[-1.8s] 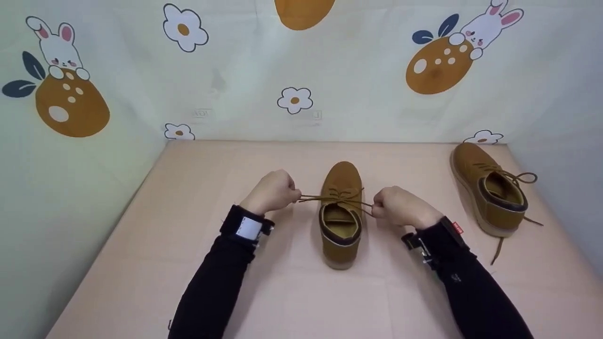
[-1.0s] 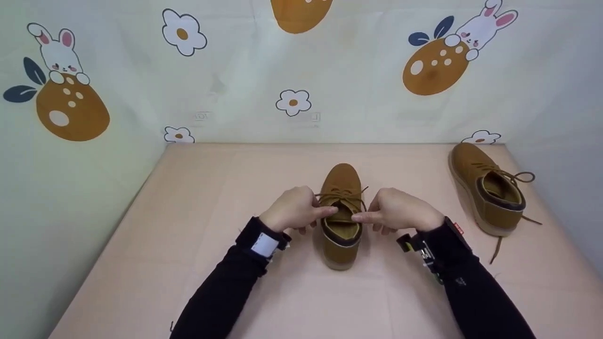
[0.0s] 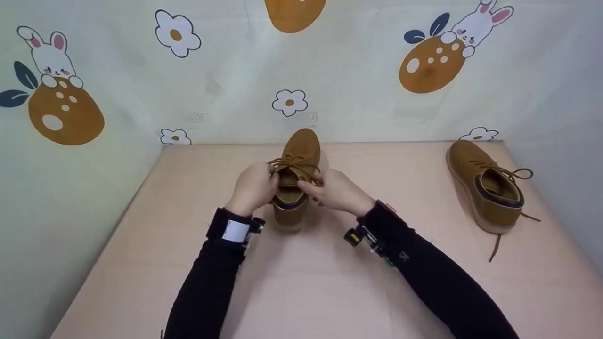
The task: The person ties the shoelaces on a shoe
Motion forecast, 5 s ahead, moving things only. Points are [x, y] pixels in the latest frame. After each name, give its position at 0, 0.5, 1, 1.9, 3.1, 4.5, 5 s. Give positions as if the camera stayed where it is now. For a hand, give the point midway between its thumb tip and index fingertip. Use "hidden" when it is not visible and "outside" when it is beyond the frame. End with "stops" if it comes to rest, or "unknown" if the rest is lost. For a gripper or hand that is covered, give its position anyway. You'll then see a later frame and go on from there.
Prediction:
brown lace-up shoe: [296, 179] [250, 180] [246, 185] [247, 180] stops
brown lace-up shoe: [485, 186] [485, 186] [485, 186] [485, 186] [481, 183] [352, 215] [353, 216]
left hand: [273, 180] [231, 178] [227, 184] [281, 164] [312, 195] [338, 202] [346, 207]
right hand: [300, 192] [258, 192] [255, 195] [419, 157] [501, 192] [364, 216] [375, 222]

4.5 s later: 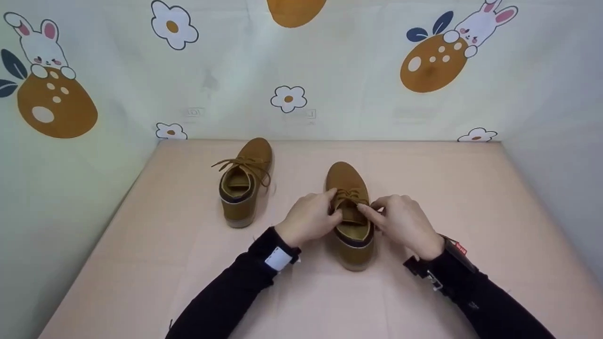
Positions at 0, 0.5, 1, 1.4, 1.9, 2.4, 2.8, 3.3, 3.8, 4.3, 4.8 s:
left hand: [336, 201] [343, 206] [326, 187] [297, 165] [338, 140] [373, 161] [325, 163] [323, 170] [332, 179] [338, 190] [323, 192]
right hand: [361, 215] [373, 221] [400, 216] [409, 217] [412, 217] [421, 214] [419, 208] [378, 163] [353, 175] [370, 190] [431, 178]

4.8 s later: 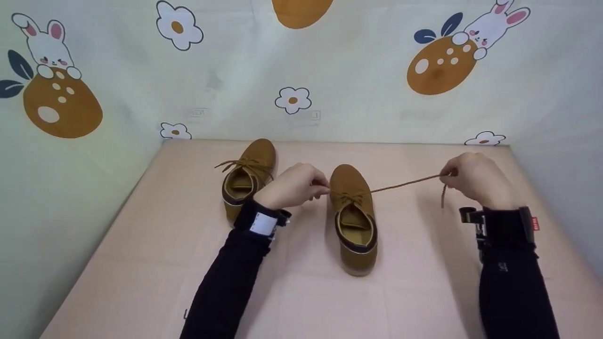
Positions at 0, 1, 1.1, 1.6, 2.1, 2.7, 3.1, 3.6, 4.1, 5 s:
left hand: [327, 195] [341, 193] [341, 193] [339, 194] [339, 194] [333, 190] [325, 199] [327, 201] [308, 213] [339, 162]
right hand: [437, 183] [357, 206] [354, 206] [365, 199] [354, 208] [381, 201] [397, 197] [383, 210] [413, 208] [407, 206]

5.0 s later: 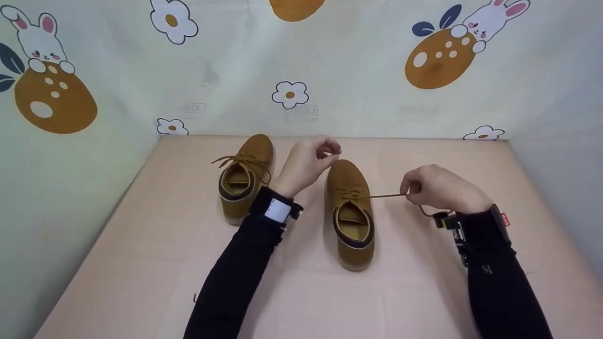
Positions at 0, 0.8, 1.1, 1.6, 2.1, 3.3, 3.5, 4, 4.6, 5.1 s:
left hand: [336, 157] [333, 166] [334, 195] [338, 193] [338, 194] [322, 195] [320, 203] [313, 187] [326, 184] [318, 180]
right hand: [405, 201] [405, 200] [400, 201] [401, 180] [321, 150] [339, 200] [344, 199] [345, 196] stops

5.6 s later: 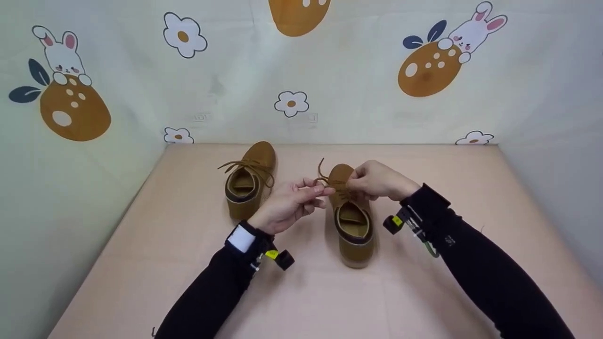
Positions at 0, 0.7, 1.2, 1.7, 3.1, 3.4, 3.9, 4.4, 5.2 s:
left hand: [318, 191] [334, 210] [330, 192] [334, 194] [344, 204] [336, 193] [340, 197] stops
right hand: [346, 194] [346, 193] [345, 193] [344, 194] [343, 193] [342, 196] [345, 206] [358, 199] [346, 199]

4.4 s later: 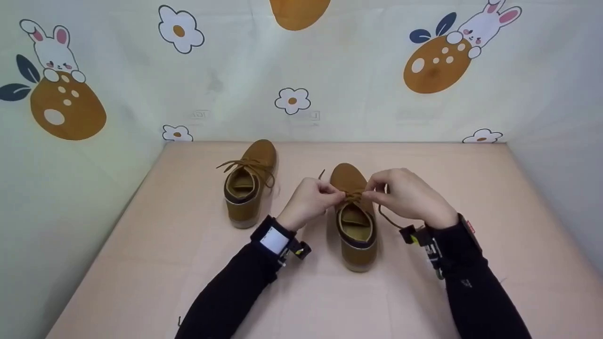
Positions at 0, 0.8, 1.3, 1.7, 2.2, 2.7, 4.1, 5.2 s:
left hand: [341, 200] [343, 197] [345, 199] [340, 191] [342, 200] [338, 198] [320, 200] [317, 202]
right hand: [361, 201] [348, 200] [356, 198] [351, 194] [347, 197] [351, 203] [367, 196] [372, 205]

